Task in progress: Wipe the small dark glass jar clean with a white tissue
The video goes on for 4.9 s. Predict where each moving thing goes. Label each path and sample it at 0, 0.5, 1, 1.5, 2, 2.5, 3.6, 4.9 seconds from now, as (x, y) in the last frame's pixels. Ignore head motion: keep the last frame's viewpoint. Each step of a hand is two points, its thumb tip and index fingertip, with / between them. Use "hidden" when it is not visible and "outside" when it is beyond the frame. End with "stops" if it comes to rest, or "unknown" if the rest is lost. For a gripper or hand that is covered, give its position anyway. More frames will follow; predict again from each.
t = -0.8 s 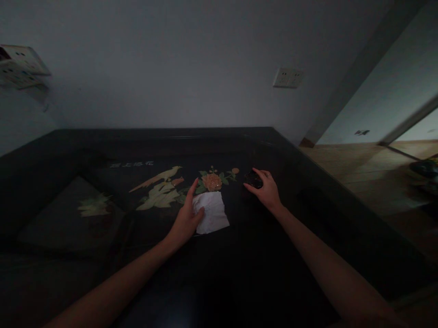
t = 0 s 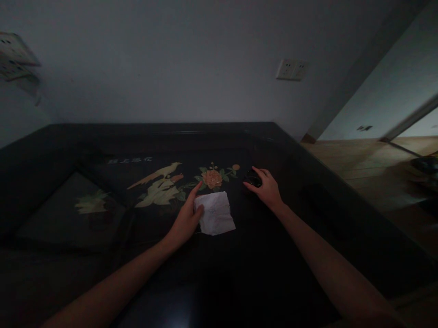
white tissue: (215, 213) (217, 220) (221, 217) (232, 228) (268, 219) (270, 215) (270, 211) (270, 211)
left hand: (205, 205)/(202, 183) (210, 203)/(211, 186) (215, 213)/(216, 200) (218, 206)/(224, 214) (249, 223)/(256, 212) (271, 225)/(263, 202) (260, 227)/(257, 201) (208, 224)/(201, 245)
right hand: (244, 182)/(251, 167) (224, 197)/(221, 181) (226, 193)/(227, 197) (235, 196)/(237, 207) (267, 196)/(269, 203) (269, 209)/(266, 195) (274, 202)/(271, 186) (206, 229)/(211, 255)

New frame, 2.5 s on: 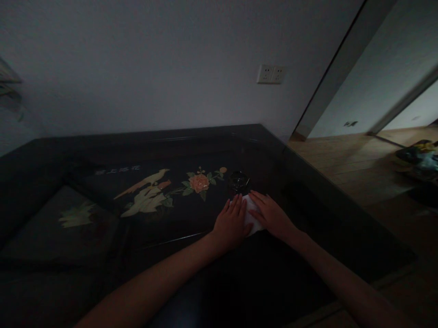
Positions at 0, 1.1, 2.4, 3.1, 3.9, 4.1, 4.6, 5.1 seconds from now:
left hand: (252, 224)/(246, 202) (240, 227)/(238, 202) (184, 227)/(180, 249) (183, 228)/(181, 252) (185, 229)/(182, 251) stops
right hand: (250, 209)/(248, 195) (251, 201)/(250, 187) (181, 233)/(189, 258) (181, 234)/(187, 259) stops

